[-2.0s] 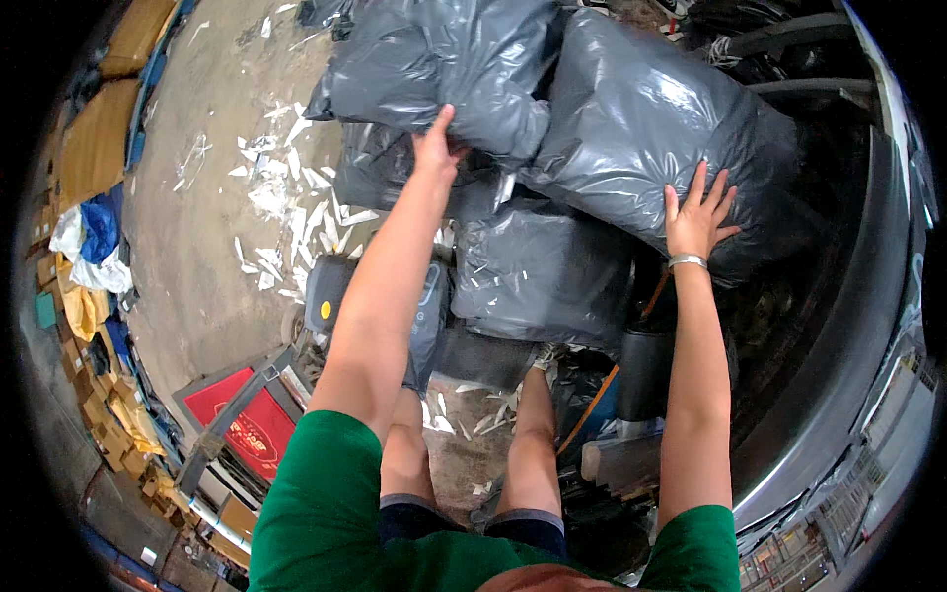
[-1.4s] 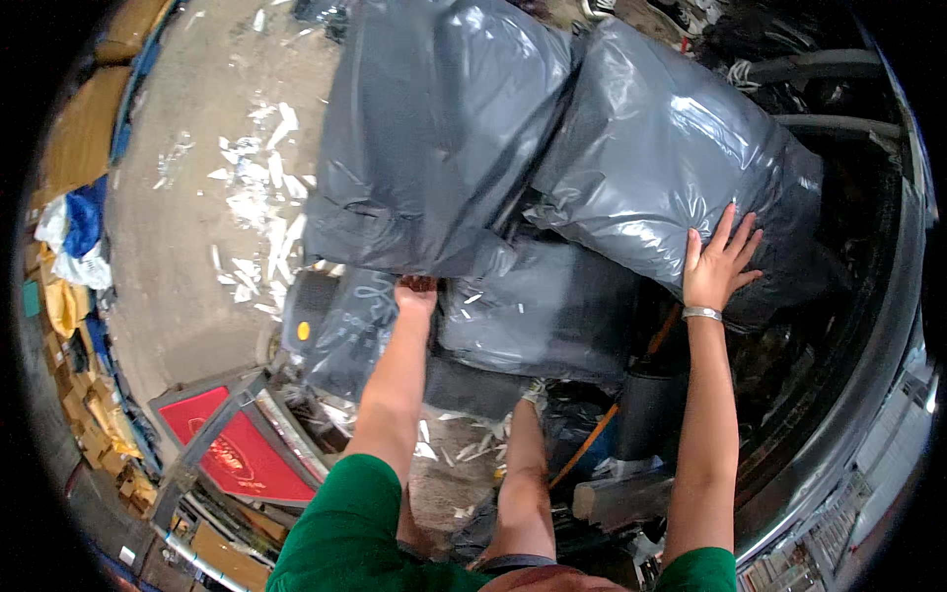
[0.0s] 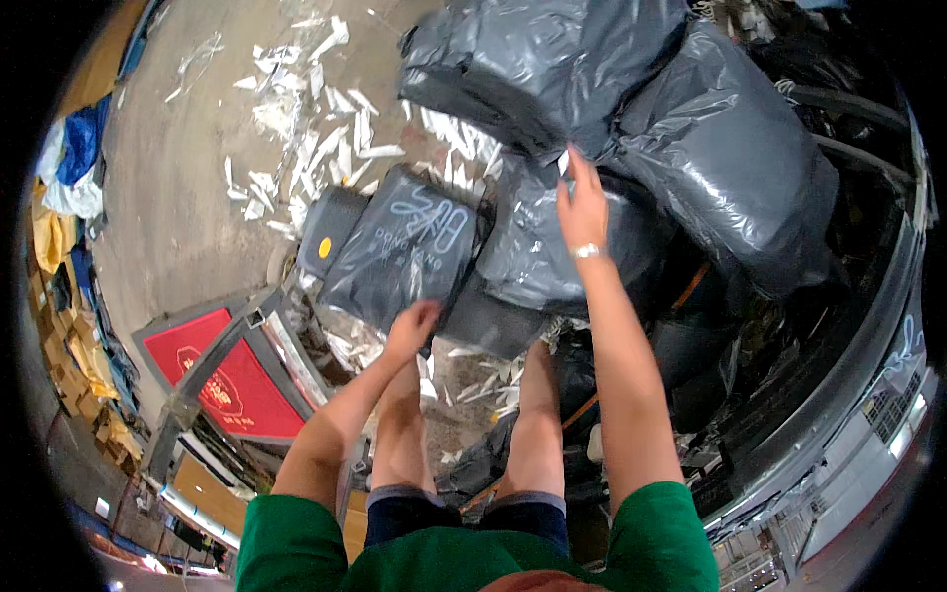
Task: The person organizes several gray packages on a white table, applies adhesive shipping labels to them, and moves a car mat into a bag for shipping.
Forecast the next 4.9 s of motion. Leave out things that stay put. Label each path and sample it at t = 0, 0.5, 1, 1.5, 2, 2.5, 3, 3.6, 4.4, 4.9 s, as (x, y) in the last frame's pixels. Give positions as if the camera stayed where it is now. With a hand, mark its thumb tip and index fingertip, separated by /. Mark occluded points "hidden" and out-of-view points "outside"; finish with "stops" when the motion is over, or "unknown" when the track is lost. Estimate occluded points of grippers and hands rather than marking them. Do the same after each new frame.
gray package with printed logo: (402, 249) (392, 256) (428, 262) (521, 425) (536, 22) (562, 36) (586, 9) stops
large gray plastic package: (550, 244) (550, 244) (550, 244) (550, 244) (550, 244) (550, 244) (550, 244) (580, 249) (682, 329) (761, 173)
left hand: (433, 316)/(432, 307) (322, 301)/(309, 321) (378, 291)/(375, 302) (522, 559)/(490, 569) (552, 154)/(559, 152) (423, 62)/(408, 51) (373, 137)/(351, 118) (527, 244)/(506, 229) (429, 365)/(423, 374) (649, 99)/(644, 90)
right hand: (563, 185)/(575, 150) (522, 438)/(523, 434) (515, 424)/(515, 421) (486, 343)/(453, 326) (558, 354)/(551, 350) (549, 424)/(544, 422) (543, 391)/(538, 391) (651, 274)/(655, 289) (726, 422)/(728, 416) (791, 262)/(802, 256)

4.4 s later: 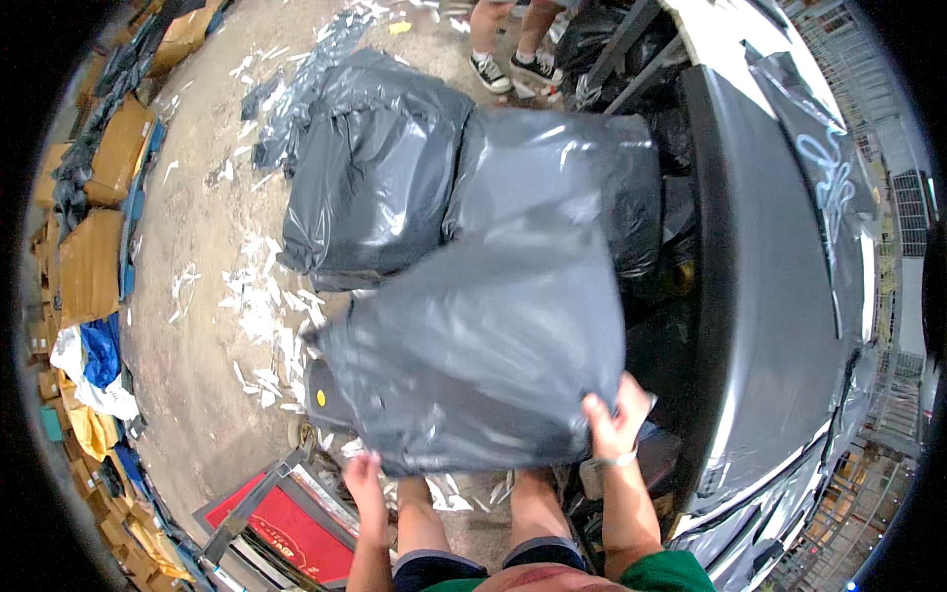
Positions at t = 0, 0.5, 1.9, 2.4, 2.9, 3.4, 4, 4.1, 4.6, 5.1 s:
large gray plastic package: (476, 352) (551, 185) hidden (546, 178) stops
left hand: (375, 455)/(375, 462) (429, 213)/(426, 209) (435, 577)/(432, 569) (439, 577)/(441, 571) (381, 586)/(377, 554) (295, 531)/(302, 541) (329, 522)/(335, 520) (327, 518)/(333, 511) (355, 523)/(357, 516) (370, 522)/(364, 511)
right hand: (583, 397)/(597, 391) (635, 222)/(650, 206) (438, 418)/(444, 416) (486, 380)/(492, 380) (351, 577)/(343, 569) (417, 551)/(396, 546) (416, 525)/(405, 521) (403, 525)/(394, 519) (589, 456)/(589, 461) (547, 433)/(546, 435)

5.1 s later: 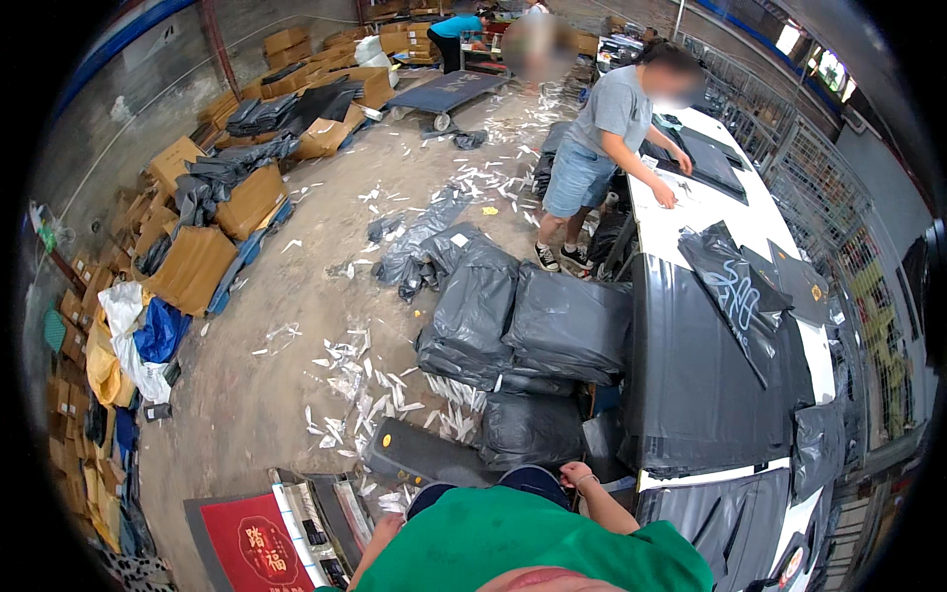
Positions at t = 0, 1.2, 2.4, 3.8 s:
left hand: (408, 524)/(405, 517) (405, 502)/(406, 501) (403, 532)/(403, 526) (439, 534)/(437, 531)

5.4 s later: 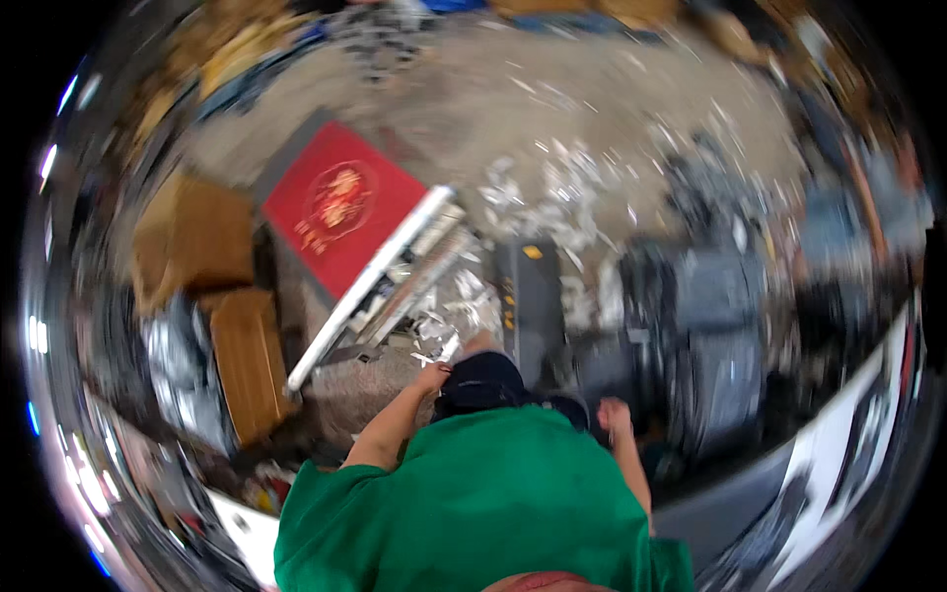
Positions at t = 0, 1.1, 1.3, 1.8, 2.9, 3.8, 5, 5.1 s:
stack of dark gray mats with yellow markings: (533, 308) (533, 308) (533, 308) (523, 310) (620, 266) (715, 320) (722, 351) (725, 351)
left hand: (449, 374)/(451, 369) (465, 359)/(466, 359) (477, 348)/(477, 349) (509, 295)/(486, 291) (556, 316)/(552, 277) (691, 266)/(682, 238) (695, 298)/(669, 307) (702, 293)/(683, 308)
right hand: (595, 408)/(594, 412) (519, 444)/(513, 446) (516, 449)/(514, 455) (510, 459)/(506, 463) (632, 344)/(643, 335) (739, 385)/(752, 380) (708, 410)/(725, 397) (717, 409)/(725, 399)

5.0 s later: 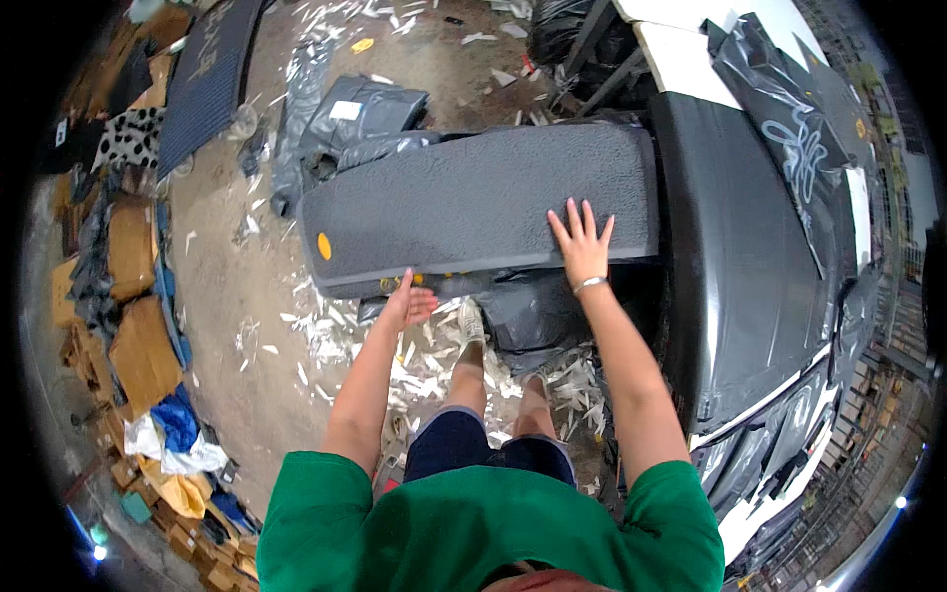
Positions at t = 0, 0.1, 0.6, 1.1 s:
left hand: (410, 271)/(429, 292) (400, 263)/(426, 279) (419, 269)/(440, 278) (444, 205)/(425, 175)
right hand: (570, 239)/(552, 211) (570, 231)/(556, 213) (555, 113)/(558, 100) (543, 95)/(550, 85)

